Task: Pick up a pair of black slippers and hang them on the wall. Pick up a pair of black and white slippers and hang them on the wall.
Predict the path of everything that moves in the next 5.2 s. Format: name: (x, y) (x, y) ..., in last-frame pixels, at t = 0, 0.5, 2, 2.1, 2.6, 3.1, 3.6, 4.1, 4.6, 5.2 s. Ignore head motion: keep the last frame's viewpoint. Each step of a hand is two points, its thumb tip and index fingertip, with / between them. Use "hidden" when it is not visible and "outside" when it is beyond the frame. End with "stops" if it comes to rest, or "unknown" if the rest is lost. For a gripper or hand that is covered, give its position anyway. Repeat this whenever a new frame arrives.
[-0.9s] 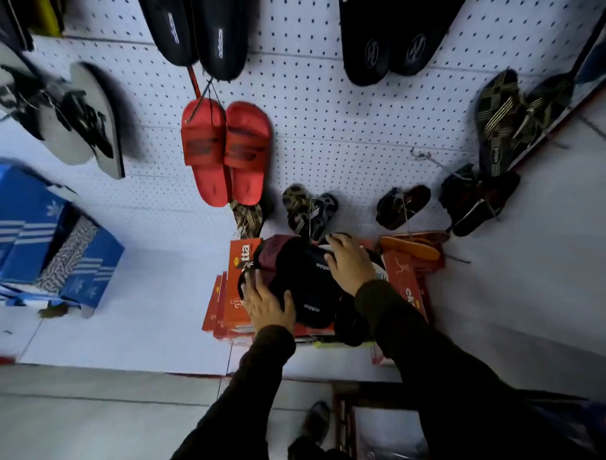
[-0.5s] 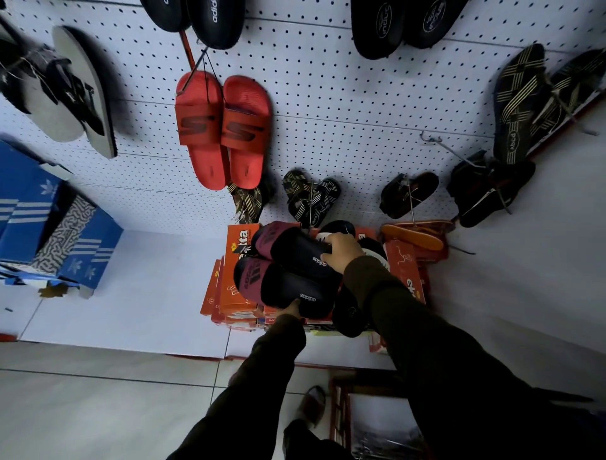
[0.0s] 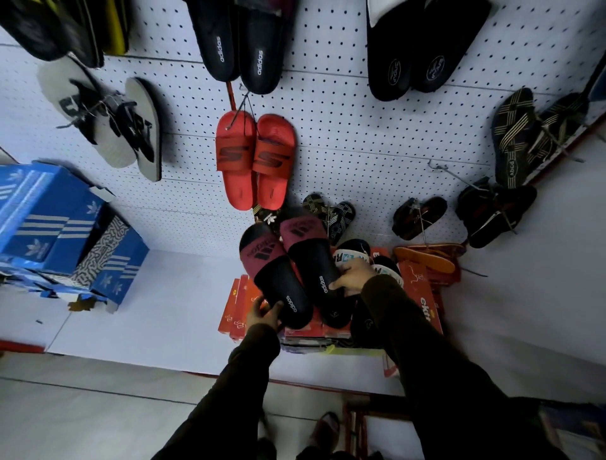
black slippers with maroon straps: (294, 267) (259, 161) (216, 6) stops
black slippers with white Explore straps: (367, 285) (367, 285) (367, 285) (367, 285) (357, 278) (363, 283) (368, 263) (405, 162) outside outside
left hand: (283, 304)/(270, 297) (231, 215)/(216, 197) (189, 96)/(175, 78) (203, 127)/(194, 110) (304, 255)/(301, 244) (338, 300)/(325, 293) (336, 293)/(326, 285) (354, 213)/(340, 198) (396, 82)/(379, 59) (391, 91)/(375, 77)
right hand: (331, 291)/(331, 278) (297, 212)/(313, 193) (270, 102)/(281, 88) (279, 128)/(289, 116) (357, 270)/(368, 262) (375, 320)/(380, 311) (382, 312)/(387, 296) (419, 232)/(437, 206) (509, 97)/(549, 51) (475, 104)/(497, 73)

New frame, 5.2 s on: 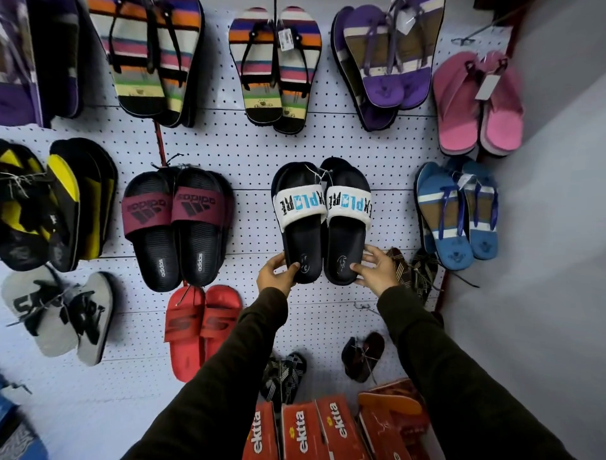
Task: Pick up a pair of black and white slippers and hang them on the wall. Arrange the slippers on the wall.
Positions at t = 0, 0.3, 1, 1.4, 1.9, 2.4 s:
black slippers with white Explore straps: (323, 220) (321, 215) (314, 211) (309, 209) (293, 209) (293, 209)
left hand: (297, 266)/(286, 258) (302, 227)/(284, 202) (306, 217)/(300, 192) (213, 221)/(208, 197) (166, 228)/(160, 204) (167, 226)/(156, 201)
right hand: (352, 267)/(360, 248) (353, 226)/(363, 202) (334, 217)/(343, 196) (257, 216)/(267, 193) (186, 229)/(194, 203) (200, 198)/(196, 177)

